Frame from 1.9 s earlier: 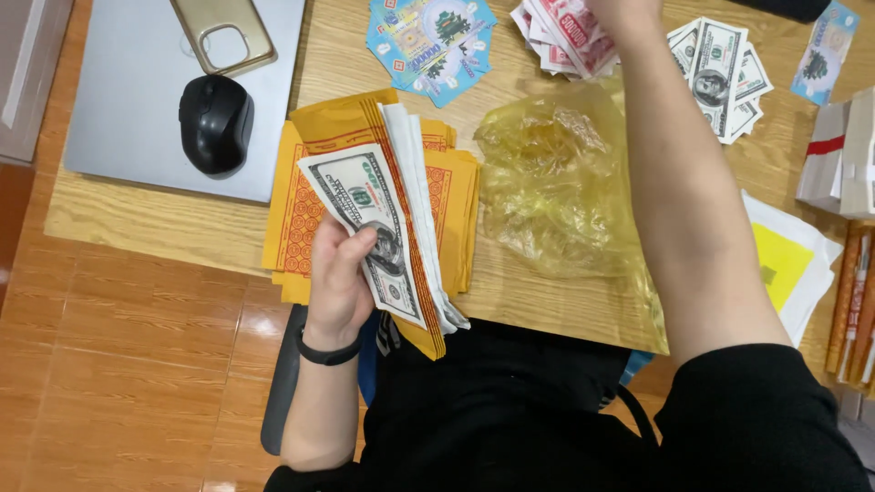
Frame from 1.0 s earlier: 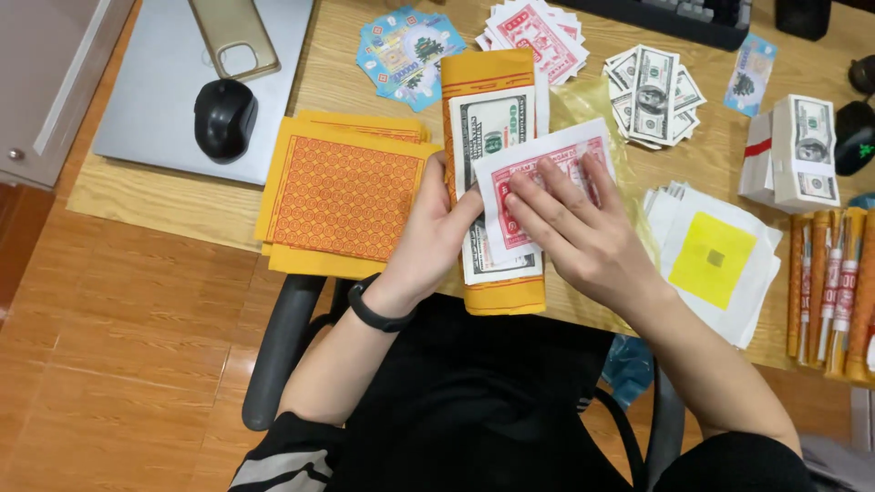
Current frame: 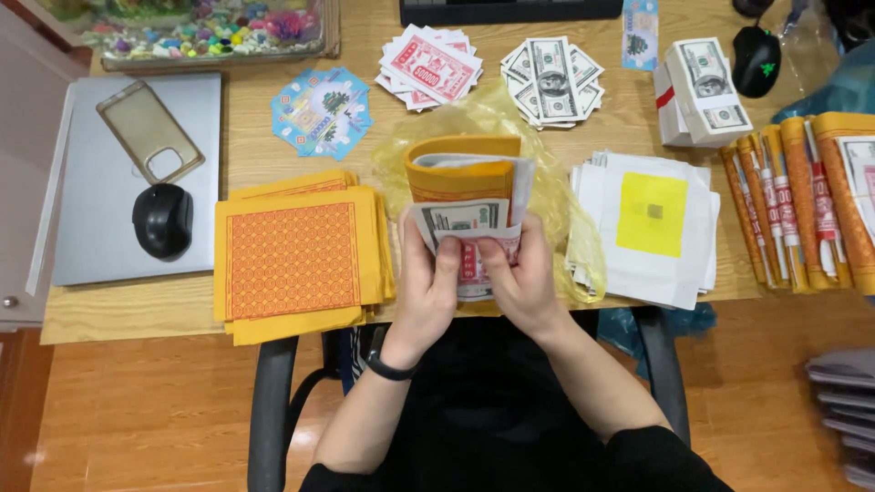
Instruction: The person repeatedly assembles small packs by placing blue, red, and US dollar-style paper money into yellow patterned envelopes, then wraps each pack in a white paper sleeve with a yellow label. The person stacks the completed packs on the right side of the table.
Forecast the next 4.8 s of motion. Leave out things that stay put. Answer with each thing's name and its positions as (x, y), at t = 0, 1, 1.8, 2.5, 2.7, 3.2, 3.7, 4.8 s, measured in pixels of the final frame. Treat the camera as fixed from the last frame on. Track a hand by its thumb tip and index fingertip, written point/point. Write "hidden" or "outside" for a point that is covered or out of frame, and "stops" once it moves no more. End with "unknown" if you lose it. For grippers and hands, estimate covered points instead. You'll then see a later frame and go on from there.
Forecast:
folded yellow paper pack with dollar note: (468, 219) (356, 264) (369, 266) (462, 298) (464, 299) (467, 314) (473, 284) (441, 284)
red and white paper note: (476, 260) (378, 289) (388, 290) (466, 321) (467, 322) (468, 341) (466, 317) (437, 248)
yellow plastic bag: (472, 137) (475, 189) (483, 184) (481, 176) stops
left hand: (448, 237)/(432, 195) (325, 269)/(339, 242) (340, 268)/(353, 241) (439, 287)/(452, 258) (440, 284)/(455, 262) (444, 297)/(458, 270) (456, 299)/(453, 276) (348, 363)/(378, 271)
right hand: (488, 239)/(501, 220) (482, 180)/(468, 158) (475, 167)/(484, 162) (479, 288)/(475, 275) (482, 294)/(476, 284) (516, 297)/(505, 296) (475, 308)/(477, 280) (462, 281)/(450, 264)

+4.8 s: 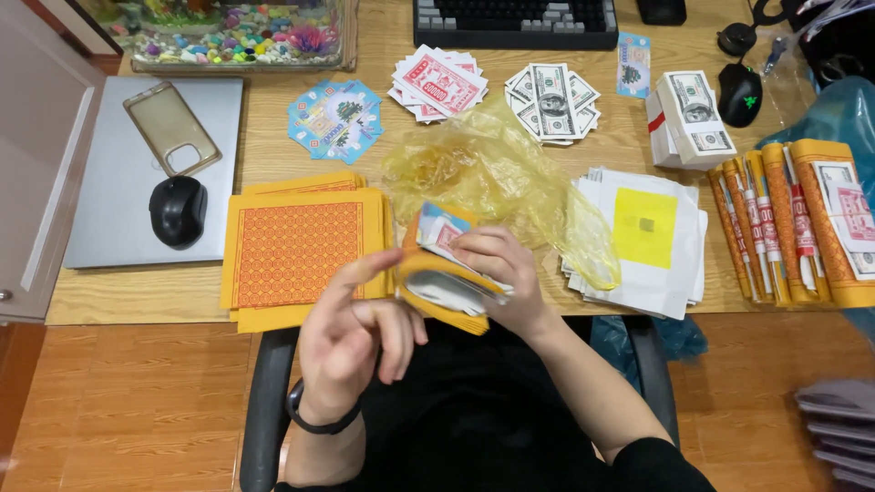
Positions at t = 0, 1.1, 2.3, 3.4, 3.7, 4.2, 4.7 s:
folded yellow paper pack with dollar note: (448, 273) (493, 198) (589, 235) outside outside outside (867, 210)
red and white paper note: (446, 239) (486, 228) (558, 276) outside outside (867, 215) (859, 212)
left hand: (366, 325)/(394, 250) (450, 243)/(429, 197) (524, 274)/(505, 224) (542, 243)/(549, 217) (532, 270)/(548, 262) (536, 288)/(551, 290) (523, 290)/(538, 291)
right hand: (468, 272)/(458, 255) (513, 216)/(493, 211) (554, 272)/(563, 273) outside outside outside outside/(871, 213)

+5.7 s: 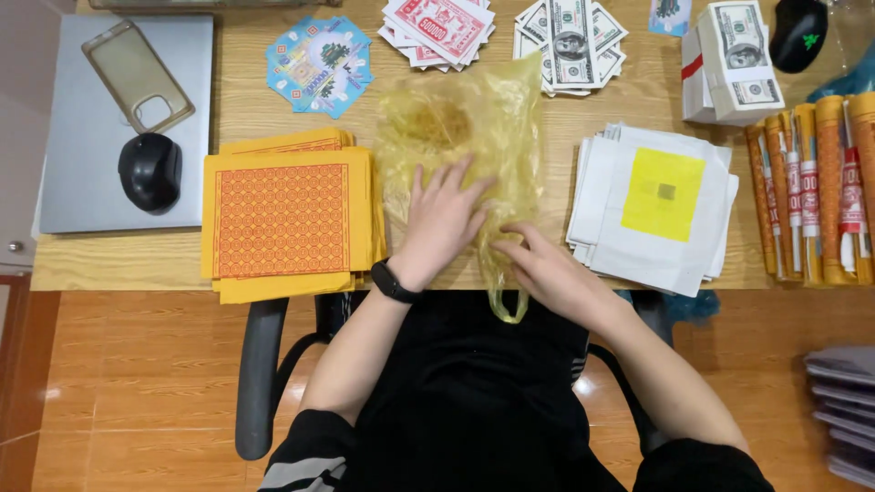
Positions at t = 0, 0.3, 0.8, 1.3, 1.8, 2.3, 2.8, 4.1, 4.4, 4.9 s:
yellow plastic bag: (461, 157) (476, 183) (475, 187) (485, 165) (506, 166) (488, 147) stops
yellow paper with red pattern: (283, 220) (283, 220) (283, 220) (283, 220) (283, 220) (283, 220) (285, 215) (444, 225) (513, 284) (506, 275)
left hand: (489, 209)/(497, 179) (474, 250)/(489, 228) (475, 225)/(487, 203) (448, 194)/(469, 170) (445, 244)/(473, 221) (386, 235)/(395, 211) (330, 270)/(315, 239) (391, 220)/(405, 211) (473, 256)/(482, 249) (469, 251)/(478, 247)
right hand: (514, 267)/(493, 243) (567, 265)/(554, 242) (518, 308)/(487, 280) (544, 255)/(541, 205) (693, 193)/(681, 181) (675, 202)/(654, 194) (663, 200)/(645, 195) (689, 201)/(703, 188) (604, 171)/(631, 148) (599, 171)/(625, 150)

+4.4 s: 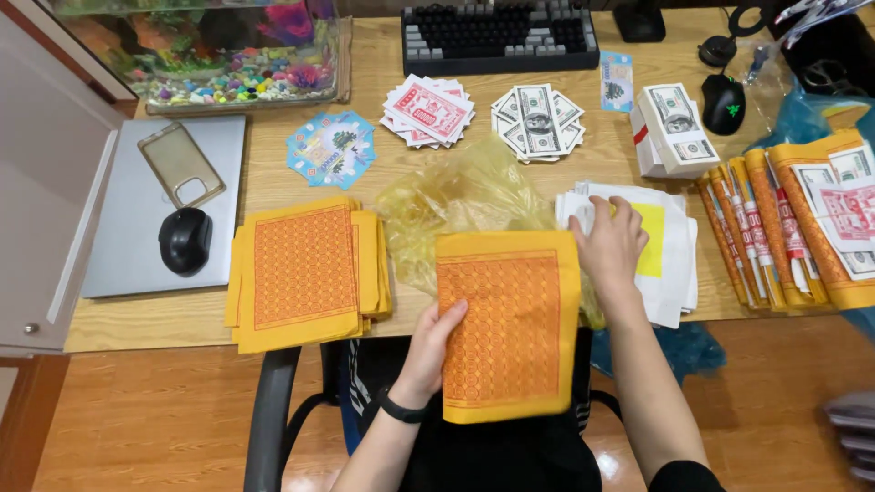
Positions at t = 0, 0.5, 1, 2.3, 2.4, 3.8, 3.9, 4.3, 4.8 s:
yellow paper with red pattern: (505, 325) (498, 317) (493, 314) (478, 294) (473, 295) (460, 260) (476, 248) (542, 358) (565, 328)
white paper with yellow square: (636, 242) (636, 242) (636, 242) (696, 231) (709, 223) (523, 310) (521, 316) (537, 376) (567, 363)
left hand: (465, 298)/(473, 293) (461, 293)/(469, 291) (459, 292)/(466, 293) (448, 291)/(452, 278) (446, 289)/(449, 277) (470, 296)/(482, 279) (472, 310)/(483, 291) (502, 371)/(535, 351) (487, 369)/(495, 328)
right hand: (575, 223)/(595, 203) (572, 224)/(591, 205) (574, 238)/(601, 216) (703, 241)/(705, 223) (736, 240)/(745, 233) (552, 297)/(553, 266) (573, 300)/(592, 252) (570, 375)/(530, 341) (635, 346)/(611, 328)

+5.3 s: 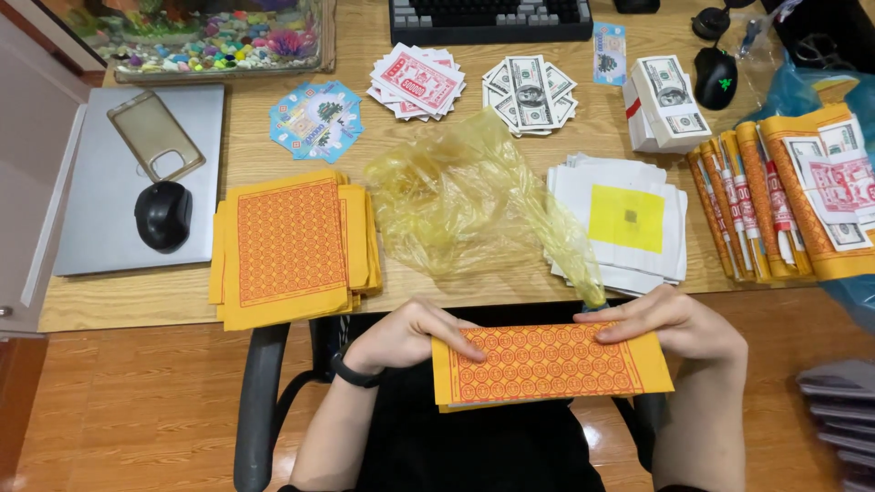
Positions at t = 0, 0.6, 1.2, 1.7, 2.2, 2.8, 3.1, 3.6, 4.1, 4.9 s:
yellow paper with red pattern: (551, 362) (524, 326) (506, 310) (490, 310) (450, 310) (439, 298) (435, 298) (404, 256) (420, 253) (396, 207)
white paper with yellow square: (499, 406) (555, 325) (542, 264) (514, 276) (465, 285) (455, 271) (442, 268) (414, 230) (436, 234) (404, 169)
hundred-dollar style note: (529, 92) (529, 92) (529, 92) (529, 92) (529, 92) (529, 92) (529, 92) (529, 92) (524, 81) (467, 56)
left hand: (438, 343)/(480, 353) (526, 322)/(531, 293) (514, 315)/(514, 304) (502, 306)/(494, 284) (422, 265)/(415, 267) (414, 266)/(403, 243) (400, 262)/(398, 248) (402, 245)/(397, 240) (409, 246)/(410, 231) (392, 187)/(375, 189)
right hand: (632, 338)/(599, 340) (592, 240)/(555, 215) (508, 270)/(511, 248) (494, 300)/(500, 258) (474, 341)/(476, 320) (475, 333)/(494, 332) (479, 331)/(490, 328) (557, 158)/(548, 161) (516, 96)/(526, 81) (509, 115)/(482, 77)

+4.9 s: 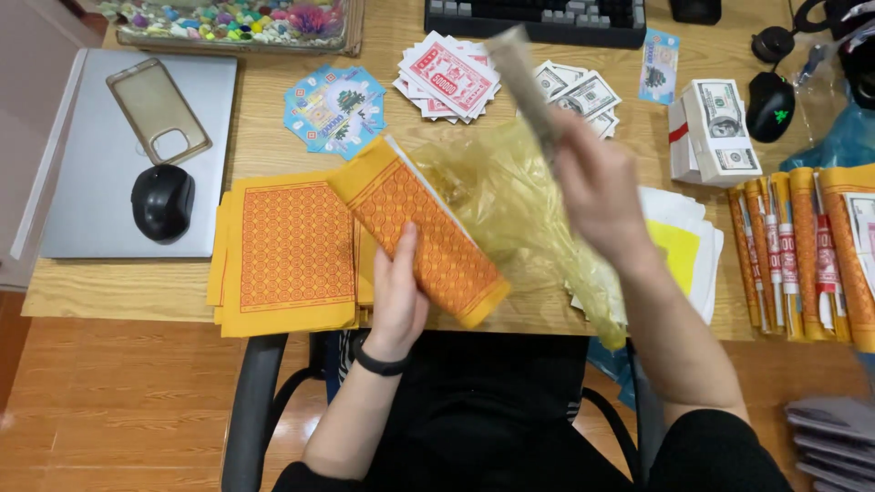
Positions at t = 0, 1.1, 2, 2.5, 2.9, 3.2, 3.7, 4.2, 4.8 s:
yellow paper with red pattern: (417, 232) (285, 257) (286, 244) (311, 234) (343, 232) (366, 268) (369, 261) (384, 243) (458, 266)
white paper with yellow square: (431, 191) (268, 226) (285, 223) (304, 193) (338, 192) (380, 238) (385, 236) (394, 213) hidden
hundred-dollar style note: (524, 85) (243, 269) (259, 252) (292, 244) (332, 247) (341, 261) (346, 255) (361, 237) (451, 241)
blue paper note: (338, 109) (338, 109) (298, 72) (323, 191) hidden hidden hidden hidden hidden
red and white paper note: (451, 75) (451, 75) (451, 75) (451, 75) (451, 75) (451, 75) (439, 65) (475, 74) (498, 274)
left hand: (417, 215)/(395, 206) (249, 270)/(245, 255) (267, 256)/(255, 238) (306, 242)/(294, 231) (356, 251)/(345, 240) (350, 268)/(340, 242) (354, 258)/(348, 235) (367, 242)/(365, 218) (451, 245)/(455, 214)
right hand: (559, 153)/(535, 108) (314, 172)/(298, 151) (328, 76)/(330, 74) (353, 219)/(347, 224) (342, 248)/(357, 231) (424, 80)/(428, 89) (427, 93)/(429, 55) (492, 43)/(483, 44) (490, 257)/(445, 231)

